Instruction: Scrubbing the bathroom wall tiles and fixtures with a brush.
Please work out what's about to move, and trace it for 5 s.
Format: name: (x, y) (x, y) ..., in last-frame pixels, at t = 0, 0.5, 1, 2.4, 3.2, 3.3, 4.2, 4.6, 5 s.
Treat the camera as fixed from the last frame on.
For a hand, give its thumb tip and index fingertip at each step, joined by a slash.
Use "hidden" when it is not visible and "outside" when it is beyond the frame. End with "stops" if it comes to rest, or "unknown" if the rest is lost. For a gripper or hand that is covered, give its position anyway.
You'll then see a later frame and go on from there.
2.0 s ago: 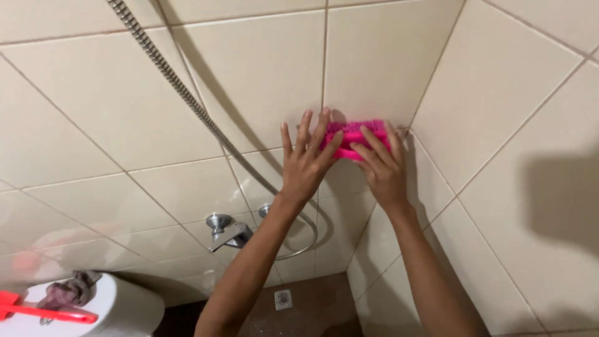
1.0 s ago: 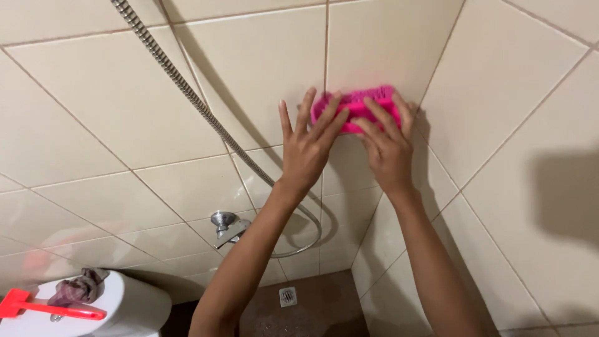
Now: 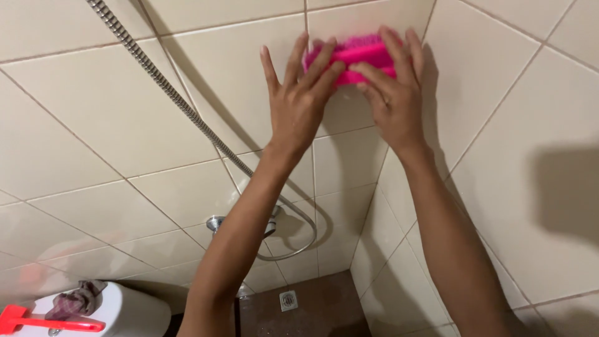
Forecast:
pink scrub brush: (354, 60) (365, 37) (373, 105) (386, 40) (358, 121) (355, 110) (330, 89) (319, 120) (309, 136)
left hand: (331, 80)/(339, 63) (337, 62)/(346, 38) (343, 122)/(360, 105) (364, 61)/(373, 40) (334, 138)/(345, 126) (335, 128)/(344, 112) (312, 109)/(316, 91) (303, 133)/(304, 127) (295, 150)/(293, 147)
right hand: (359, 85)/(355, 68) (371, 64)/(364, 41) (377, 130)/(372, 113) (392, 65)/(394, 49) (363, 144)/(368, 133) (362, 131)/(368, 121) (337, 113)/(339, 100) (326, 143)/(327, 130) (316, 160)/(313, 143)

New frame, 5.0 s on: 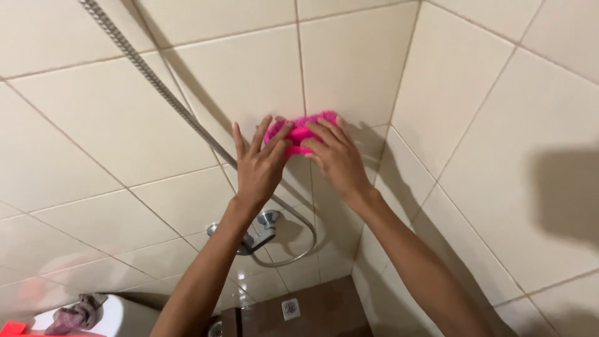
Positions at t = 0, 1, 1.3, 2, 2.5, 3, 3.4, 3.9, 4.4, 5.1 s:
pink scrub brush: (300, 134) (293, 142) (298, 156) (234, 220) (177, 281) outside outside outside outside outside
left hand: (287, 148)/(285, 145) (273, 155)/(277, 148) (277, 169)/(282, 165) (237, 238)/(229, 229) (190, 294)/(177, 285) outside/(101, 334) outside outside outside outside
right hand: (307, 156)/(304, 140) (298, 162)/(291, 150) (303, 176)/(297, 164) (261, 233)/(255, 215) (225, 278)/(214, 259) (154, 321)/(139, 302) outside outside outside outside

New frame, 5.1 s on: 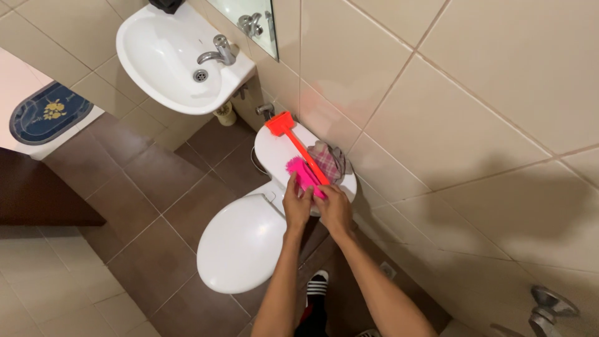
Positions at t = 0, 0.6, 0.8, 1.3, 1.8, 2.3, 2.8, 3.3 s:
left hand: (311, 187)/(295, 172) (308, 188)/(295, 174) (307, 188)/(293, 173) (315, 197)/(301, 182) (352, 237)/(347, 209) outside unknown
right hand: (316, 197)/(319, 187) (326, 213)/(319, 189) (326, 217)/(318, 191) (332, 226)/(329, 198) (364, 241)/(372, 216) outside unknown

